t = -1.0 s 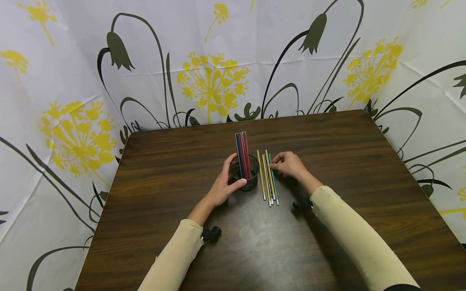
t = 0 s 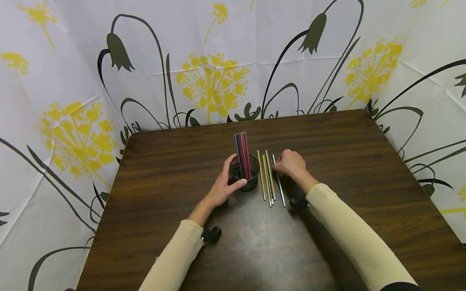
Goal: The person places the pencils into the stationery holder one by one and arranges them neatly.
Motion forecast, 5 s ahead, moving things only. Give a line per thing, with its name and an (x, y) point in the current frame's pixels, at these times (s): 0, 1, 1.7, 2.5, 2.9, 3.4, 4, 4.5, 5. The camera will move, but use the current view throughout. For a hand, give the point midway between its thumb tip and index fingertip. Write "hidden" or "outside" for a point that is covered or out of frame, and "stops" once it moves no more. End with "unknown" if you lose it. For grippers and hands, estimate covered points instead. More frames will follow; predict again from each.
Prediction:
teal pencil: (279, 180) (275, 154) (252, 150) (245, 156) (244, 156) stops
right hand: (267, 168) (265, 139) (243, 141) (236, 151) (234, 150) (233, 150) (234, 152) (245, 144) (259, 157)

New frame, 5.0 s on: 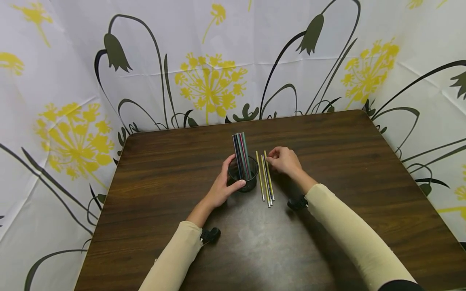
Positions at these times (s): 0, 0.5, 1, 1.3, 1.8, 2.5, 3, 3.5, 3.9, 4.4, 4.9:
yellow pencil: (269, 175) (270, 176) (273, 178) (277, 179) (278, 174) (258, 144) (245, 154) (241, 157) stops
right hand: (258, 158) (259, 165) (262, 166) (265, 167) (266, 161) (253, 134) (238, 148) (233, 155) stops

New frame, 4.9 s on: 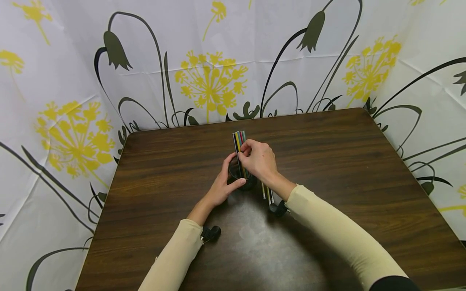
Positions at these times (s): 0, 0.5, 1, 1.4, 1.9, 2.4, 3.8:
dark purple pencil: (268, 180) (268, 180) (268, 180) (268, 180) (269, 180) (274, 181) (249, 147)
right hand: (231, 152) (232, 154) (250, 144) (259, 162) (259, 169) (263, 172) (241, 140)

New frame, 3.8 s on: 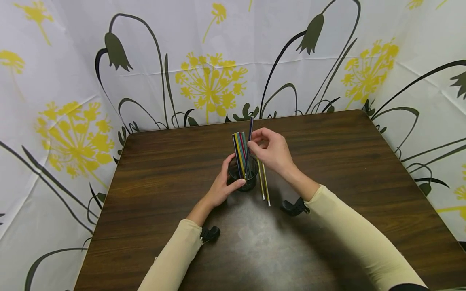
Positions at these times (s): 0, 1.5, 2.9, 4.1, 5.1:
dark purple pencil: (249, 146) (239, 156) stops
yellow pencil: (266, 181) (266, 181) (266, 181) (266, 181) (273, 167)
right hand: (241, 141) (230, 154) (232, 157) (255, 171) (262, 156)

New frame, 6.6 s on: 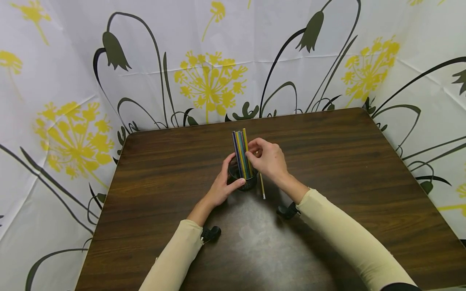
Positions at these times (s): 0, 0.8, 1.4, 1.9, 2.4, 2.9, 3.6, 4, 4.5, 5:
golden yellow pencil: (261, 178) (261, 178) (261, 178) (261, 178) (260, 175) (262, 174) (267, 171) (266, 149) (250, 145) (246, 154)
right hand: (239, 150) (238, 152) (238, 152) (243, 148) (251, 159) (252, 163) (257, 160) (257, 135) (244, 135) (239, 148)

